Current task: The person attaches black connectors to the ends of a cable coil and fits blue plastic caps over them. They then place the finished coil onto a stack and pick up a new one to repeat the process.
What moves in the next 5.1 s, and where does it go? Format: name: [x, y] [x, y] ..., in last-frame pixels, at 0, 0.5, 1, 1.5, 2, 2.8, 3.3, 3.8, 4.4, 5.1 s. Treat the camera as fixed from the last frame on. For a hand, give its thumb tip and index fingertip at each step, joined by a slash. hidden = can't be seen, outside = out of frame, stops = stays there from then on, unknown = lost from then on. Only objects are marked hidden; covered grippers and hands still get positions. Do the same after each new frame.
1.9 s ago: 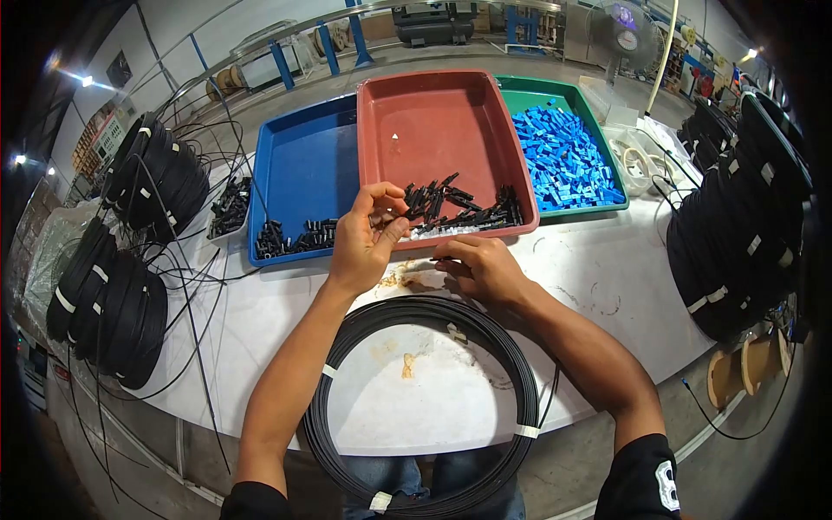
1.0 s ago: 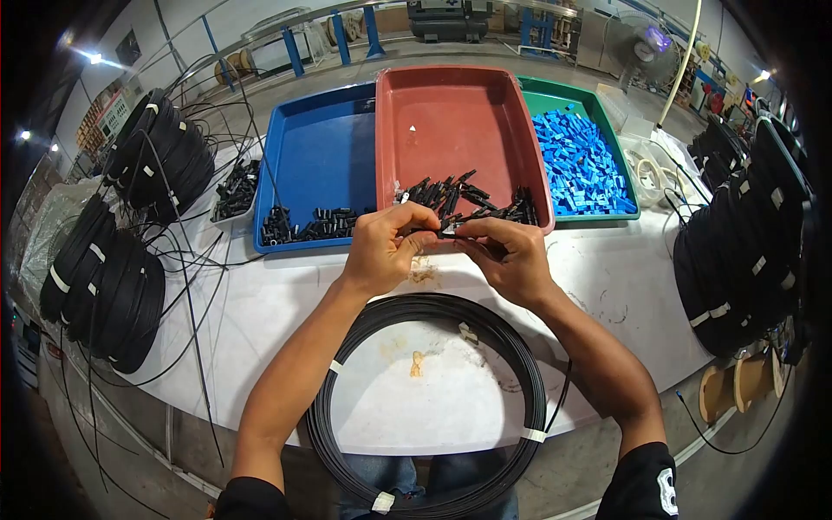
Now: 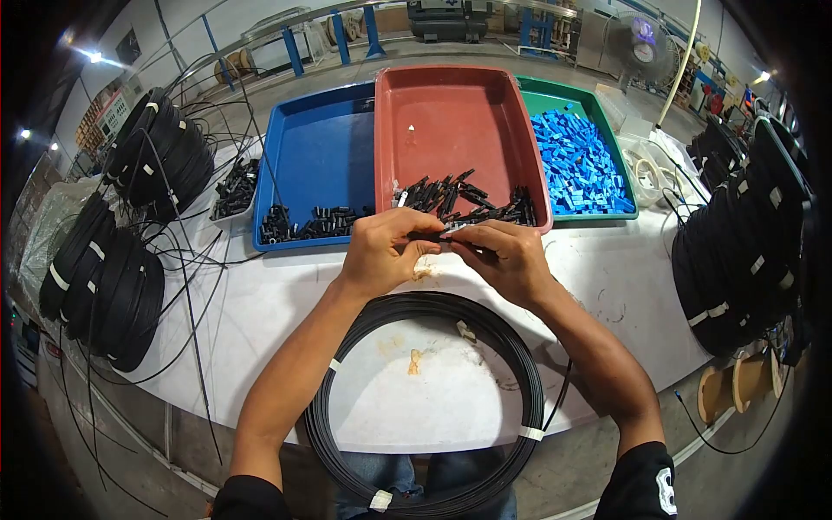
black connector: [432, 237] [434, 237] [435, 240] [437, 243] [438, 248] [435, 239] [437, 236] [440, 246] [454, 234] [453, 241]
left hand: [432, 243]/[439, 225] [424, 232]/[439, 222] [422, 236]/[438, 228] [437, 241]/[441, 233] [420, 240]/[435, 242] [416, 230]/[429, 228] [433, 235]/[438, 226] [437, 251]/[441, 239] [442, 245]/[452, 232] [425, 242]/[445, 248]
right hand: [458, 247]/[458, 236] [454, 250]/[454, 236] [452, 252]/[456, 240] [453, 254]/[455, 241] [449, 256]/[450, 241] [447, 251]/[453, 239] [465, 246]/[464, 236] [473, 260]/[462, 245] [470, 245]/[474, 231] [457, 247]/[454, 252]

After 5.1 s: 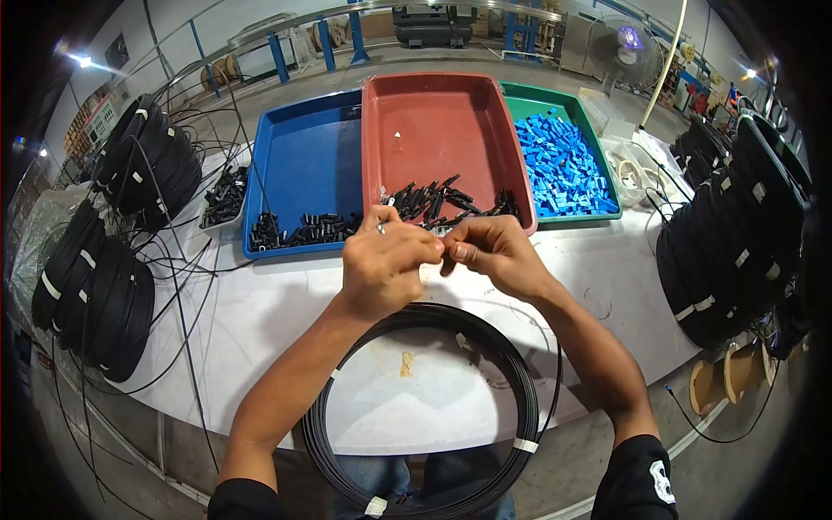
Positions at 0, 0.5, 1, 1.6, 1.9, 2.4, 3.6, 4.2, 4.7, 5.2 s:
black connector: [441, 244] [442, 253] [437, 248] [445, 246] [436, 244] [440, 240] [445, 251] [441, 249] [462, 218] [467, 222]
left hand: [413, 246]/[433, 251] [419, 261]/[435, 253] [417, 250]/[429, 241] [423, 248]/[429, 243] [439, 257]/[430, 221] [435, 251]/[435, 238] [422, 263]/[435, 255] [420, 256]/[428, 253] [385, 190]/[389, 174] [378, 196]/[383, 190]
right hand: [445, 250]/[442, 255] [445, 259]/[444, 244] [449, 254]/[449, 239] [450, 253]/[448, 242] [463, 244]/[456, 235] [465, 247]/[459, 234] [451, 249]/[449, 241] [447, 251]/[448, 237] [483, 229]/[466, 211] [494, 237]/[472, 216]

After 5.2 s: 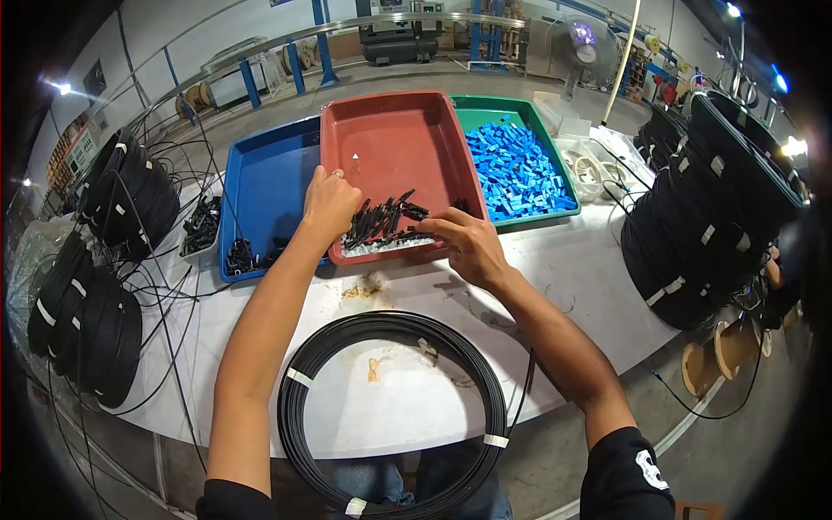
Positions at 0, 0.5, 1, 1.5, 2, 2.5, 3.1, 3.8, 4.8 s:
black connector: [419, 233] [415, 236] [407, 235] [383, 252] [378, 263] [379, 285] [382, 283] [385, 279] [382, 264]
blue plastic cap: hidden hidden hidden hidden hidden hidden hidden [342, 235] [337, 272]
left hand: [339, 216]/[343, 210] [362, 199]/[364, 194] [360, 218]/[360, 210] [364, 258]/[365, 250] [365, 267]/[366, 258] [377, 251]/[388, 229] [489, 208]/[497, 201] [345, 239]/[345, 217] [352, 278]/[320, 269]
right hand: [446, 244]/[422, 227] [441, 251]/[415, 235] [441, 248]/[414, 235] [412, 263]/[388, 253] [409, 273]/[384, 262] [395, 293]/[386, 280] [394, 298]/[383, 285] [402, 286]/[393, 276] [402, 269]/[398, 261]

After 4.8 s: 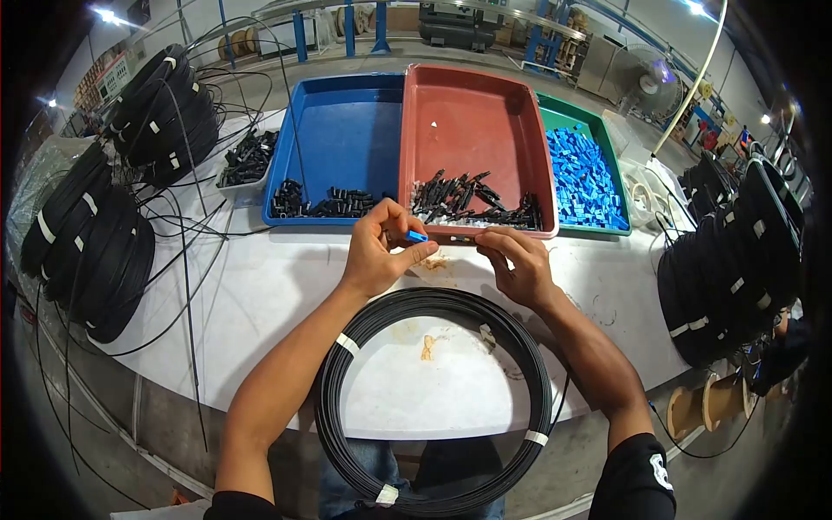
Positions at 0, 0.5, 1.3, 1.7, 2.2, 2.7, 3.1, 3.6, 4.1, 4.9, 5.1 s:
black cable coil with white tape: [433, 400] [433, 400] [433, 400] [433, 400] [433, 400] [433, 400] [433, 400] [433, 400] [433, 400] [440, 419] [442, 508]
black connector: [463, 239] [455, 241] [451, 256] [454, 254] [466, 250] [460, 263] [461, 261] [454, 263] [456, 258] [401, 405] [371, 428]
blue plastic cap: [417, 237] [429, 238] [433, 257] [433, 252] [433, 245] [442, 261] [443, 262] [438, 261] [439, 252] [382, 399] [349, 453]
left hand: [433, 247]/[400, 229] [426, 249]/[429, 233] [434, 261]/[436, 247] [435, 256]/[435, 244] [432, 253]/[433, 241] [441, 267]/[441, 256] [439, 264]/[446, 252] [432, 263]/[447, 224] [364, 295]/[377, 243] [325, 512]/[327, 504] outside/[356, 519]
right hand: [481, 249]/[482, 239] [482, 251]/[474, 242] [484, 267]/[462, 254] [485, 269]/[465, 253] [481, 259]/[495, 232] [471, 271]/[480, 247] [474, 263]/[486, 245] [465, 263]/[475, 248] [478, 280]/[459, 245] [397, 515]/[357, 494] outside

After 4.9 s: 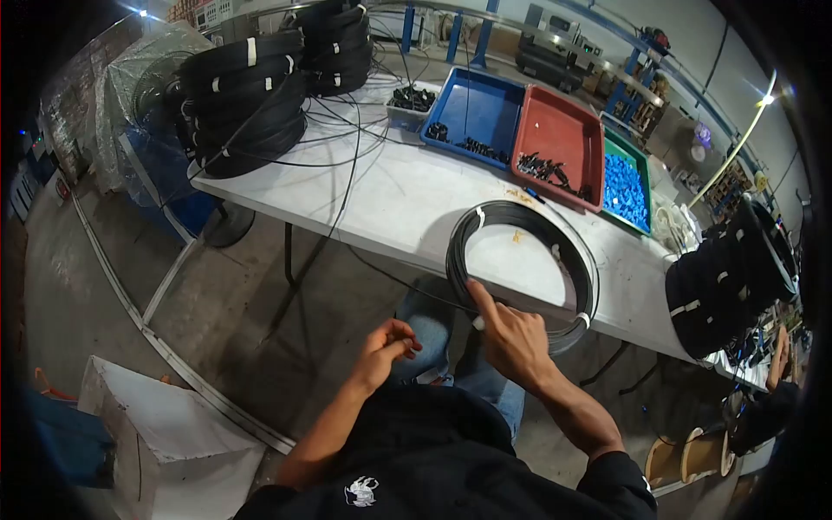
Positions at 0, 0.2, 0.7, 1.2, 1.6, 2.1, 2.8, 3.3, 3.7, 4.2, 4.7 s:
black cable coil with white tape: [520, 277] [541, 280] [615, 305] [542, 328] [529, 315] [559, 277] [755, 196] [769, 252] [774, 239] [775, 237] [776, 229]
black connector: [537, 198] [524, 200] [486, 207] [502, 208] [546, 213] [585, 189] [754, 132] hidden hidden hidden hidden
blue plastic cap: [529, 192] [524, 192] [490, 192] [516, 192] [560, 208] [596, 188] [762, 134] hidden hidden hidden hidden
left hand: [407, 340]/[412, 334] [421, 360]/[425, 361] [420, 337]/[452, 312] [471, 335]/[444, 287] [484, 310]/[466, 269] [529, 243]/[522, 205] [723, 148]/[718, 118] [754, 210]/[760, 204] [761, 207]/[767, 192] [763, 207]/[769, 188] [763, 192]/[758, 180]
right hand: [486, 326]/[476, 282] [572, 334]/[590, 279] [711, 365]/[742, 326] [629, 362]/[650, 329] [609, 315]/[639, 290] [626, 274]/[633, 264] [794, 217]/[798, 216] [796, 277]/[803, 296] [795, 276]/[804, 281] unknown

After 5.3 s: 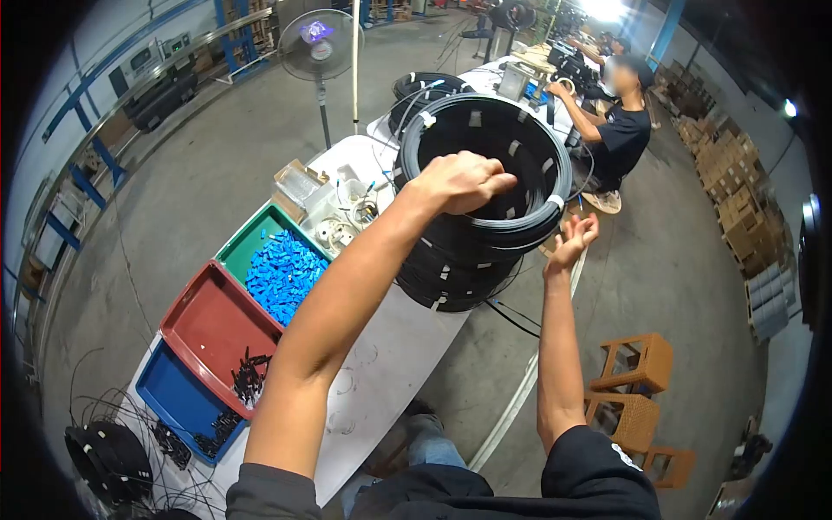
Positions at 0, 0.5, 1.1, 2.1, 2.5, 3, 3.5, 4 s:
black cable coil with white tape: [98, 464] [98, 464] [98, 464] [91, 476] hidden hidden [300, 492] [338, 458]
left hand: [510, 184]/[495, 178] [531, 254]/[507, 207] [243, 410]/[244, 395] unknown
right hand: [590, 220]/[588, 214] [563, 229]/[540, 210] [352, 321]/[357, 301] [88, 461]/[72, 428] [94, 451]/[75, 418] unknown

